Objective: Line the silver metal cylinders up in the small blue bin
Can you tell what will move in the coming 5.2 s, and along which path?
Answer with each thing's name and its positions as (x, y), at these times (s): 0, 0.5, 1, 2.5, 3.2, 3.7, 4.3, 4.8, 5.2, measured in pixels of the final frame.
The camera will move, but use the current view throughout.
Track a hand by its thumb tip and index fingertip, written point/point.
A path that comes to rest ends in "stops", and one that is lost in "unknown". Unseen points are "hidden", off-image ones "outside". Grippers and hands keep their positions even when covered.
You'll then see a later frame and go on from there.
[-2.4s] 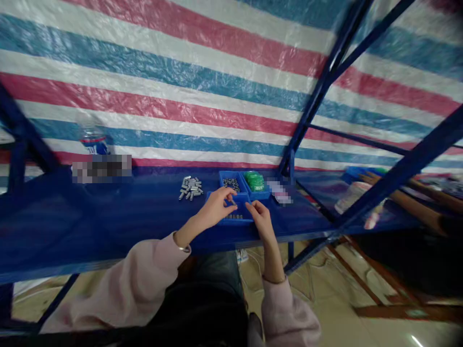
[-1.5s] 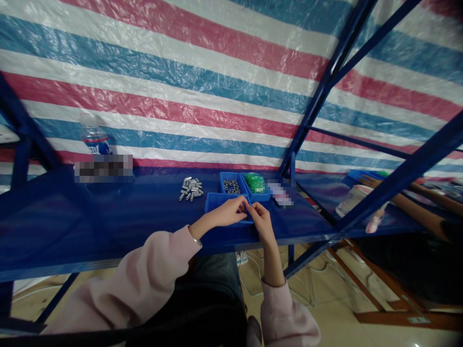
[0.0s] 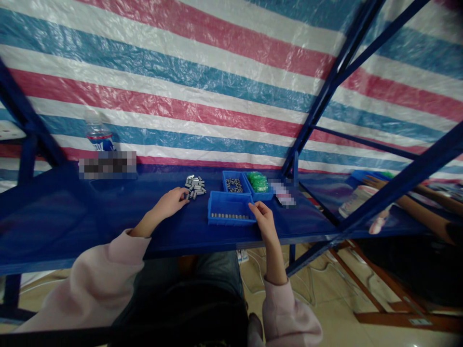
silver metal cylinder: (187, 197) (204, 189) hidden hidden (214, 210) stops
left hand: (188, 200)/(190, 196) (205, 193)/(203, 188) (214, 211)/(213, 208) (220, 205)/(223, 200) (185, 189)/(188, 183) (187, 191)/(189, 188) (188, 192)/(185, 192) (189, 196)/(189, 193) (187, 192)/(183, 188)

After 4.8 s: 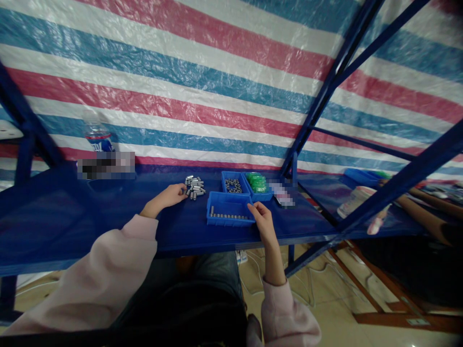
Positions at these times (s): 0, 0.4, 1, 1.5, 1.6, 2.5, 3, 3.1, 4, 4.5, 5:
silver metal cylinder: (184, 192) (183, 189) (222, 197) (223, 202) (222, 202) (218, 208) (215, 211) stops
silver metal cylinder: hidden hidden hidden hidden hidden hidden hidden hidden (190, 192) (210, 185) (222, 207)
left hand: (188, 196)/(187, 193) (186, 192)/(182, 189) (224, 202)/(224, 196) (223, 207)/(222, 203) (222, 208)/(220, 204) (221, 207)/(216, 212) (222, 200)/(225, 198) (209, 187)/(215, 180) (188, 198)/(193, 194) (211, 190)/(213, 183) (223, 211)/(227, 209)

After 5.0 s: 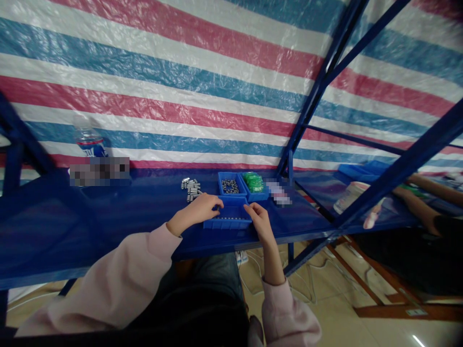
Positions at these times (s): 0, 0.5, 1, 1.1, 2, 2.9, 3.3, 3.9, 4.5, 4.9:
silver metal cylinder: hidden hidden hidden hidden hidden (213, 197) (216, 208) (219, 213) stops
left hand: (219, 212)/(224, 210) (219, 211)/(217, 214) (224, 209)/(219, 212) (224, 209)/(219, 211) (183, 204)/(194, 194) (213, 202)/(216, 195) (215, 210)/(219, 208) (220, 215)/(223, 215) (222, 214)/(223, 218) (222, 216)/(222, 219)

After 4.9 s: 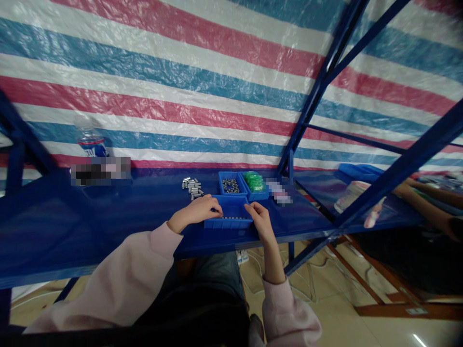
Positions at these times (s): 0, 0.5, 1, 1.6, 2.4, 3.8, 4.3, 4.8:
silver metal cylinder: hidden hidden hidden hidden (192, 200) (192, 195) (228, 209) (225, 212)
left hand: (222, 215)/(223, 218) (209, 192)/(214, 186) (201, 201)/(203, 193) (198, 200)/(197, 195) (193, 203)/(195, 196) (193, 199)/(193, 193) (231, 213)/(232, 210) (226, 215)/(228, 215)

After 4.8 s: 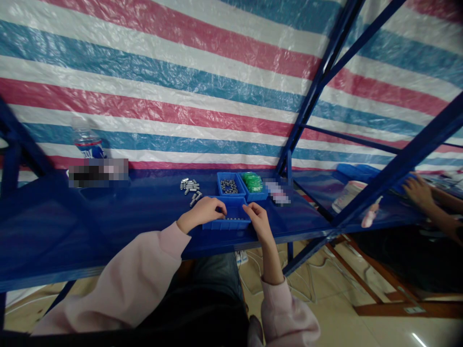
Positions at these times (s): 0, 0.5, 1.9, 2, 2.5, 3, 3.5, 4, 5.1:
silver metal cylinder: hidden hidden hidden hidden (194, 204) (228, 211) (226, 214) stops
left hand: (224, 216)/(226, 216) (227, 214)/(225, 217) (191, 213)/(199, 203) (190, 214)/(198, 204) (195, 208)/(199, 198) (228, 217)/(231, 213) (229, 215)/(229, 218) (195, 196)/(204, 188) (199, 203)/(203, 200)

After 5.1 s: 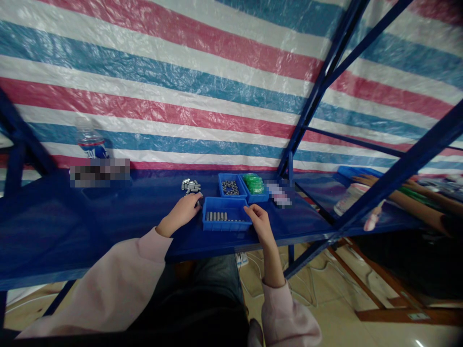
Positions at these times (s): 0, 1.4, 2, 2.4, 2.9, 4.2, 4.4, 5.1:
silver metal cylinder: (200, 201) (229, 216) (229, 216) (229, 216) (229, 216) hidden hidden hidden
silver metal cylinder: hidden hidden hidden (196, 201) (200, 189) (229, 211) (232, 210) (233, 216)
left hand: (200, 204)/(205, 201) (231, 203)/(234, 197) (196, 201)/(204, 194) (193, 206)/(203, 196) (200, 193)/(201, 184) (229, 214)/(234, 211) (232, 212)/(236, 210) (233, 218)/(236, 220)

